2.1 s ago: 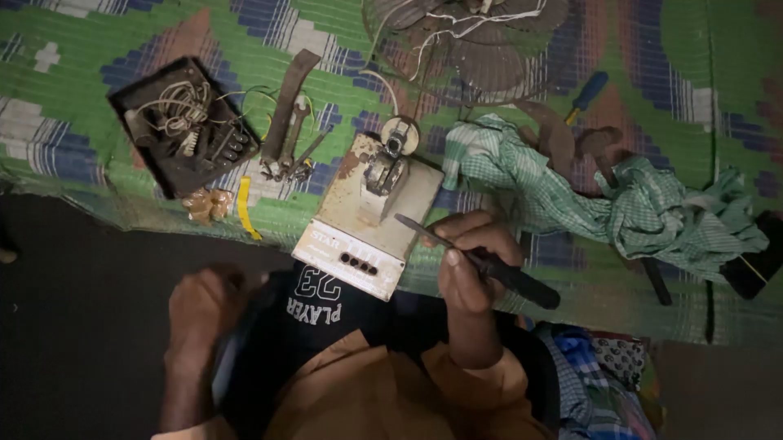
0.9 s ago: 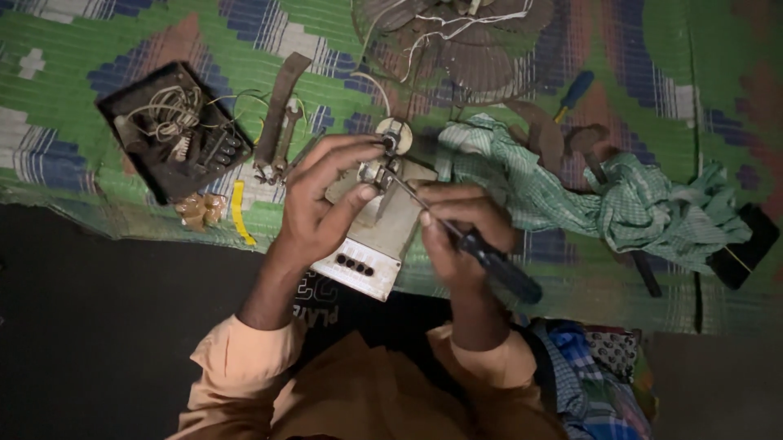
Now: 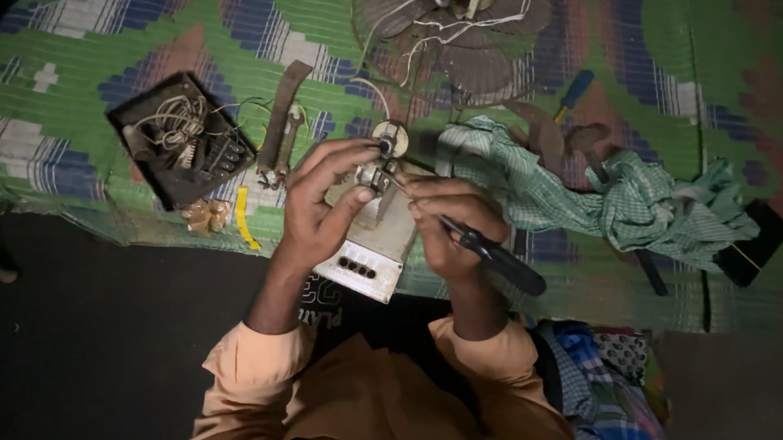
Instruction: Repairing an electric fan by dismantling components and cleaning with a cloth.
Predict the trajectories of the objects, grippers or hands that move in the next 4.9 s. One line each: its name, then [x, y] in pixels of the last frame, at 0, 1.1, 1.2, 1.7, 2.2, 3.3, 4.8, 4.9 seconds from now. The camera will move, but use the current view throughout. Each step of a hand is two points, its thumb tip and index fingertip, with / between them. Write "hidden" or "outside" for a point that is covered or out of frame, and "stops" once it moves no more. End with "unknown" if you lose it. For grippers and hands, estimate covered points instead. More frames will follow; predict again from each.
black-handled screwdriver: [470, 237] [470, 238] [459, 248] [466, 242] [478, 235] [474, 232] [456, 254] [457, 253]
left hand: [373, 189]/[372, 152] [372, 189]/[373, 151] [373, 188]/[374, 149] [373, 185]/[372, 149] [378, 190]/[378, 151] [373, 222]/[354, 182] [225, 296]/[209, 292] [234, 285]/[219, 289]
right hand: [415, 202]/[421, 203] [414, 199]/[418, 201] [408, 202]/[416, 206] [407, 209]/[413, 211] [419, 199]/[426, 201] [448, 228]/[453, 216] [423, 241]/[428, 239] [423, 240]/[429, 237]

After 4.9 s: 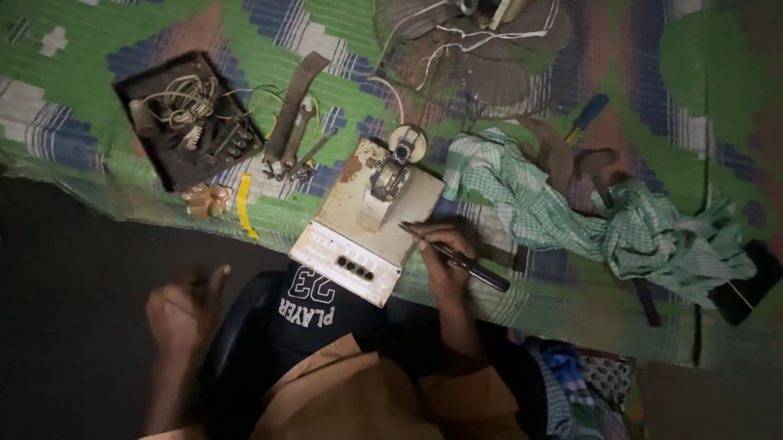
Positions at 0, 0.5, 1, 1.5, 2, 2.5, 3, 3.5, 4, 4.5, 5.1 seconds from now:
black-handled screwdriver: [455, 257] [456, 257] [492, 257] [456, 274] [458, 270] [437, 281] [449, 265] [473, 256] [469, 274] [495, 267] [505, 257]
left hand: [226, 273]/[210, 277] [319, 222]/[305, 219] [387, 211]/[393, 158] [383, 194]/[385, 149] [389, 194]/[383, 149] [391, 193]/[384, 147] [392, 192]/[383, 146] [392, 199]/[386, 150] [397, 202]/[390, 153] [386, 233]/[357, 178] [412, 221]/[382, 162]
right hand: [422, 241]/[428, 239] [423, 241]/[428, 240] [450, 228]/[463, 223] [414, 220]/[422, 211] [416, 209]/[429, 210] [402, 227]/[408, 220] [410, 215]/[412, 205] [424, 228]/[418, 222] [425, 224]/[419, 224] [445, 216]/[445, 221] [449, 208]/[451, 210]

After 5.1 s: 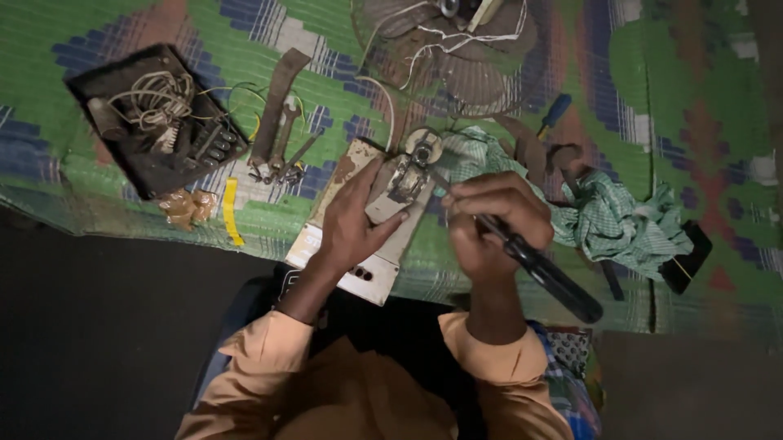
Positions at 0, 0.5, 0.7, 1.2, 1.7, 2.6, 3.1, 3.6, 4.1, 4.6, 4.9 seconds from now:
black-handled screwdriver: [515, 246] [521, 242] [520, 246] [523, 248] [528, 227] [525, 224] [542, 220] [539, 141] [517, 159] [522, 140] [511, 131]
right hand: [460, 201]/[463, 203] [461, 210]/[463, 203] [455, 210]/[454, 211] [462, 208]/[463, 211] [472, 209]/[468, 193] [455, 198]/[458, 197] [473, 193]/[476, 181] [467, 161]/[464, 149] [439, 169]/[447, 164] [443, 160]/[447, 156] [440, 156]/[447, 150]

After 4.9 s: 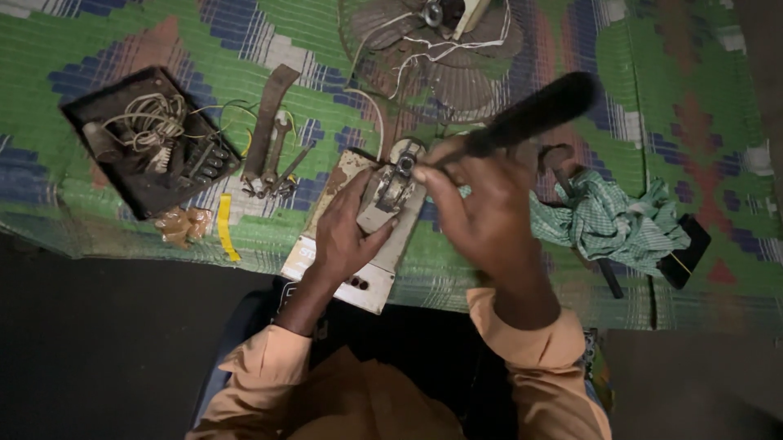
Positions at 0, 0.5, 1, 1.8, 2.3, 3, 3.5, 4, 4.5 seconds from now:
black-handled screwdriver: [489, 139] [477, 188] [467, 249] [472, 272] [471, 278] [479, 270] [496, 277] [481, 247] [457, 293]
right hand: [420, 167]/[428, 160] [419, 183]/[428, 180] [416, 215]/[415, 207] [418, 211]/[429, 207] [418, 214]/[425, 212] [416, 213]/[425, 212] [429, 219]/[439, 215] [423, 203]/[426, 199] [397, 238]/[405, 236]

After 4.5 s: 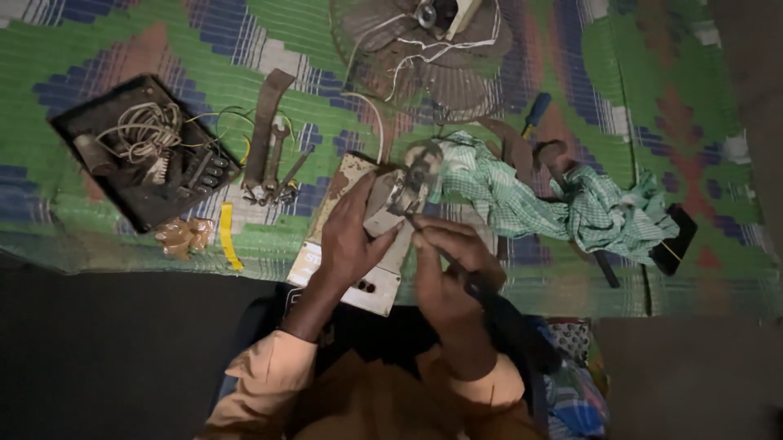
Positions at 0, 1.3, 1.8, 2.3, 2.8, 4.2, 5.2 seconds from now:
black-handled screwdriver: [480, 287] [483, 286] [433, 321] [413, 303] [479, 283] [531, 227] [445, 249]
cream fan base with switch panel and neck: [365, 232] [363, 231] [371, 228] [371, 228] [371, 228] [395, 210] [386, 207]
left hand: [397, 224]/[369, 172] [396, 226]/[368, 171] [405, 286]/[404, 258] [410, 241]/[418, 247] [402, 216]/[361, 195] [425, 155]/[395, 121] [412, 155]/[383, 136]
right hand: [417, 235]/[425, 233] [420, 229]/[434, 226] [407, 269]/[423, 269] [418, 278]/[457, 270] [461, 247]/[461, 229] [469, 166]/[473, 164] [415, 182]/[422, 184]

